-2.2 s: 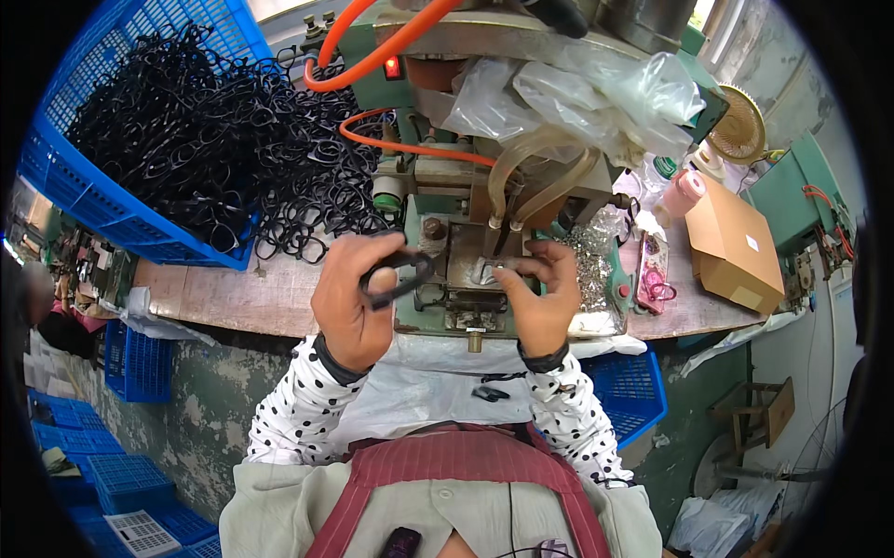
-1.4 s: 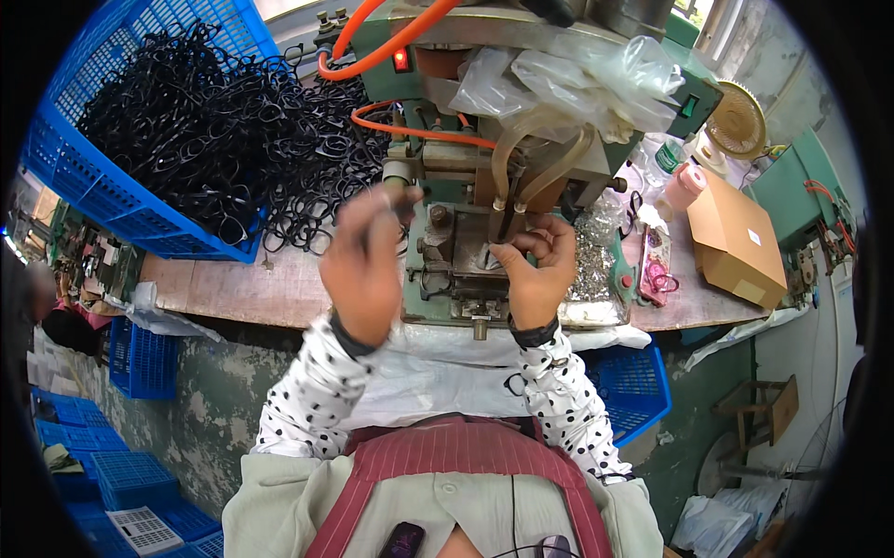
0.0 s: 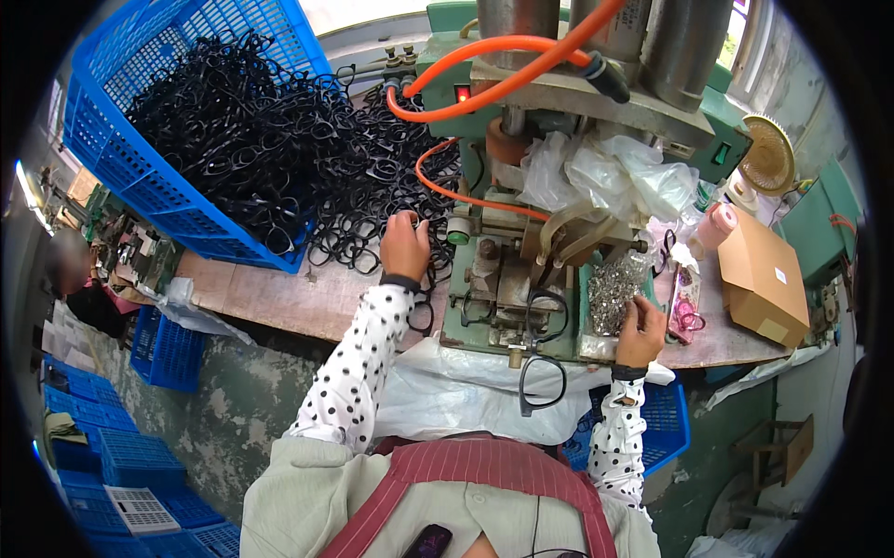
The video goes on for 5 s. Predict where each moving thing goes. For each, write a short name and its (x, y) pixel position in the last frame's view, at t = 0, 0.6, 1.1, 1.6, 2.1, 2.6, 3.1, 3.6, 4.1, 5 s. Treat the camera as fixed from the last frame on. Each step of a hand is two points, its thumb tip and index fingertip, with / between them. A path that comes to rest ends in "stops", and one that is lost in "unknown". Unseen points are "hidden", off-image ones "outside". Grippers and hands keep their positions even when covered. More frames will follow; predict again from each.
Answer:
black eyeglass frame: hidden (437, 269) (523, 352) (543, 351) (547, 350) (542, 350) (542, 350) (542, 350) (542, 350) hidden
black eyeglass frame: hidden hidden hidden hidden hidden hidden (442, 294) (524, 359) (544, 350) (544, 350)
left hand: (424, 222)/(414, 221) (443, 277)/(437, 275) (534, 375)/(555, 355) (540, 367)/(566, 349) (531, 364)/(550, 347) (452, 251)/(436, 244) (449, 295)/(462, 276) (539, 381)/(556, 357) (529, 367)/(569, 359) (385, 254)/(371, 264)
right hand: (632, 305)/(636, 296) (602, 294)/(606, 283) (544, 288)/(575, 258) (632, 301)/(643, 288) (634, 311)/(637, 312) (641, 312)/(642, 308) (601, 296)/(601, 284) (546, 287)/(578, 257) (629, 305)/(640, 294) (634, 309)/(636, 301)

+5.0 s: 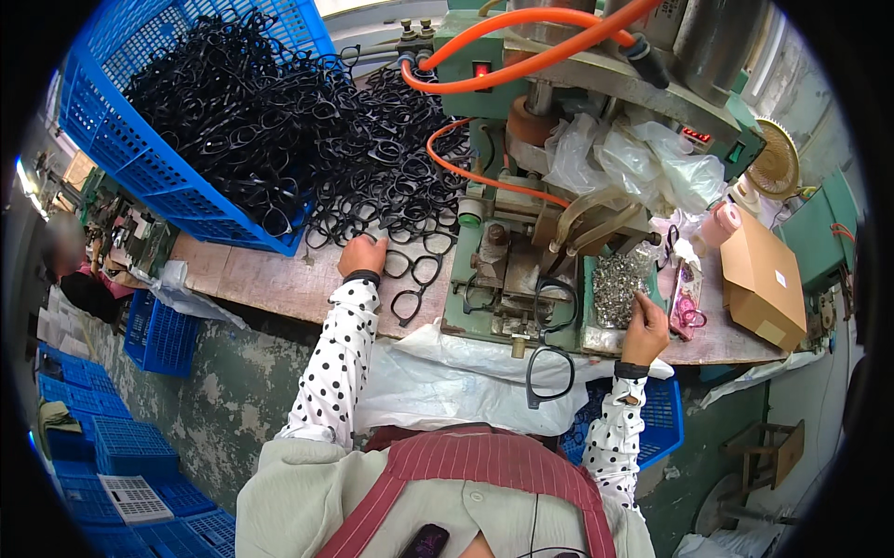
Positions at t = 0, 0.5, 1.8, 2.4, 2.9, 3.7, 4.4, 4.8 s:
black eyeglass frame: (366, 234) (412, 237) (546, 344) (545, 342) (545, 342) (545, 342) hidden hidden
black eyeglass frame: (415, 289) (415, 289) (415, 289) (413, 277) (452, 257) (515, 362) (487, 276) (548, 341)
left hand: (384, 239)/(369, 249) (423, 246)/(416, 243) (533, 359)/(572, 347) (422, 286)/(418, 275) (446, 266)/(439, 256) (531, 348)/(541, 327) (491, 272)/(502, 254) (535, 346)/(571, 341)
right hand: (637, 303)/(639, 295) (598, 285)/(602, 268) (623, 312)/(630, 306) (641, 303)/(643, 298) (638, 290)/(641, 282) (556, 275)/(584, 254) (551, 268)/(582, 252) (638, 297)/(651, 289)

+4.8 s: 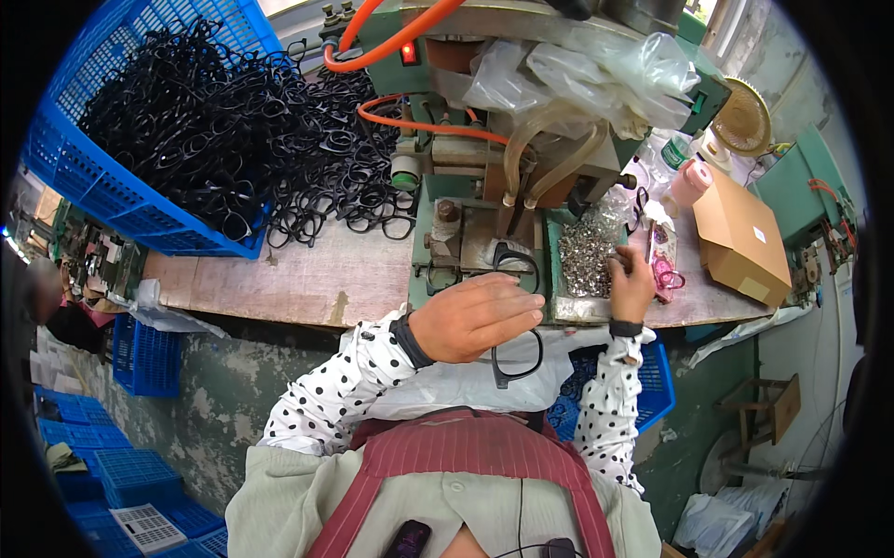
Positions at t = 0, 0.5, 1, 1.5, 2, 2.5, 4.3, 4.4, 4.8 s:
black eyeglass frame: hidden hidden hidden (356, 225) (427, 275) (514, 315) (513, 315) (513, 314) (517, 305)
black eyeglass frame: hidden hidden hidden hidden hidden hidden (379, 246) (384, 249) (416, 253)
left hand: (501, 322)/(537, 313) (496, 357)/(518, 318) (398, 169)/(382, 171) (352, 227)/(352, 218) (415, 273)/(420, 253) (495, 321)/(537, 313) (367, 242)/(369, 238) (372, 244)/(374, 239) (416, 229)/(416, 211)
right hand: (609, 261)/(622, 251) (604, 263)/(607, 263) (616, 265)/(616, 257) (584, 259)/(585, 251) (508, 246)/(537, 218) (603, 257)/(614, 246) (526, 255)/(543, 239) (520, 254)/(541, 234) (502, 246)/(537, 210)

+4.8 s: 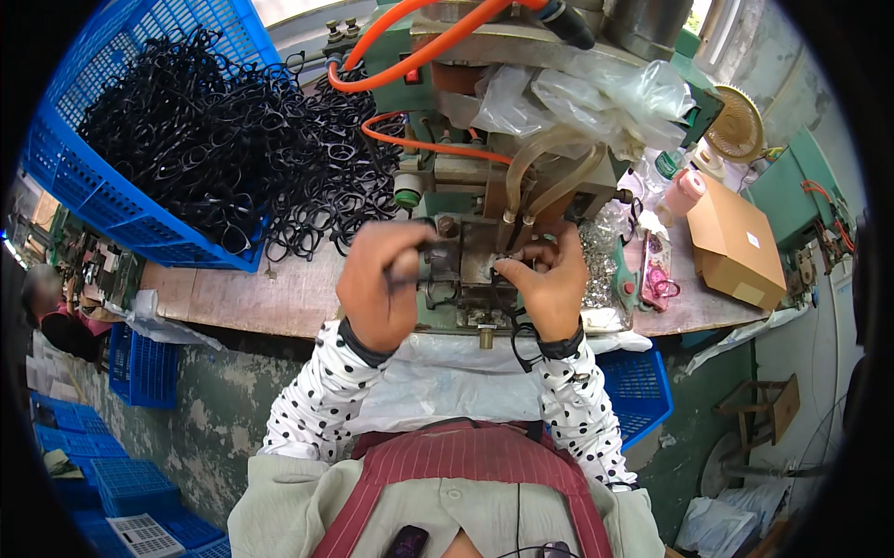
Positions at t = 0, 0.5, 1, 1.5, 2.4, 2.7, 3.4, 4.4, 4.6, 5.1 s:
black eyeglass frame: (517, 318) (488, 383) stops
black eyeglass frame: (416, 268) (491, 327) (515, 327) (514, 327) (514, 327) (513, 315) hidden hidden hidden hidden
black eyeglass frame: hidden hidden hidden hidden (356, 232) (394, 246) (511, 329) (514, 328) stops
black eyeglass frame: hidden hidden hidden hidden hidden hidden hidden (368, 258) (366, 250) (404, 270)
left hand: (418, 246)/(418, 227) (482, 321)/(500, 302) (504, 336)/(534, 324) (400, 258)/(388, 252) (363, 235)/(357, 230) (390, 251)/(390, 230) (506, 342)/(532, 324) (356, 236)/(360, 250) (354, 239)/(362, 245) (400, 273)/(399, 257)
right hand: (501, 260)/(536, 224) (512, 255)/(551, 217) (595, 294)/(605, 290) (614, 281)/(615, 279) (527, 274)/(543, 248) (506, 261)/(537, 227) (582, 280)/(590, 272) (601, 275)/(602, 270) (575, 270)/(578, 261) (509, 262)/(525, 239)

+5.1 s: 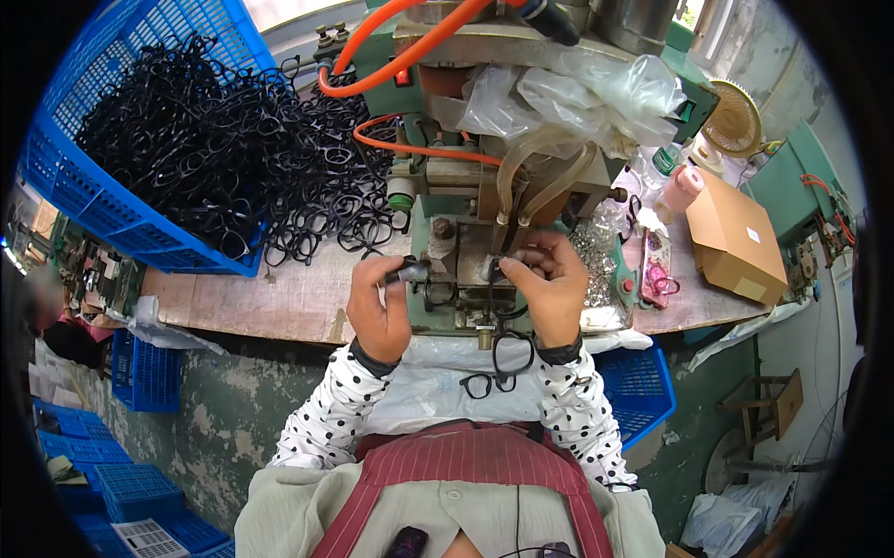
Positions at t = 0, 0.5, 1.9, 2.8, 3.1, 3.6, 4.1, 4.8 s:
black eyeglass frame: (510, 322) (530, 390) hidden hidden hidden hidden hidden hidden
black eyeglass frame: (402, 272) (459, 295) (516, 331) (516, 322) hidden hidden hidden hidden
black eyeglass frame: hidden hidden hidden (397, 269) (510, 335) stops
left hand: (397, 276)/(396, 260) (460, 286)/(471, 262) (358, 230)/(374, 220) (384, 264)/(391, 250) (494, 345)/(522, 329) (508, 345)/(530, 326) (374, 281)/(384, 270) (384, 247)/(380, 248)
right hand: (506, 263)/(521, 240) (500, 259)/(531, 223) (606, 273)/(607, 270) (504, 259)/(534, 225) (559, 252)/(581, 228) (593, 276)/(597, 273) (609, 273)/(610, 268) (538, 270)/(546, 248)

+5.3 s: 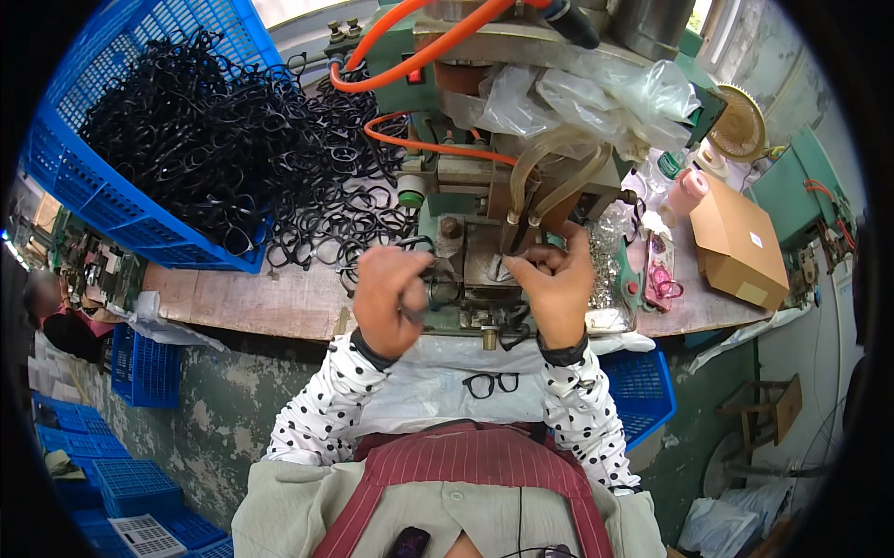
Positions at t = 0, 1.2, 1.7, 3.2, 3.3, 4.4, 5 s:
black eyeglass frame: (427, 283) (512, 326) (516, 328) (513, 328) (513, 328) hidden hidden
black eyeglass frame: hidden hidden hidden (342, 229) (343, 234) (516, 328) (517, 328)
left hand: (419, 279)/(424, 259) (507, 341)/(532, 326) (508, 340)/(532, 325) (350, 228)/(331, 215) (355, 232)/(335, 216) (506, 339)/(534, 324) (404, 279)/(398, 269)
right hand: (510, 261)/(544, 225) (511, 251)/(514, 235) (620, 237)/(625, 235) (583, 265)/(582, 256) (567, 263)/(566, 251) (602, 281)/(614, 271) (613, 280)/(614, 279)

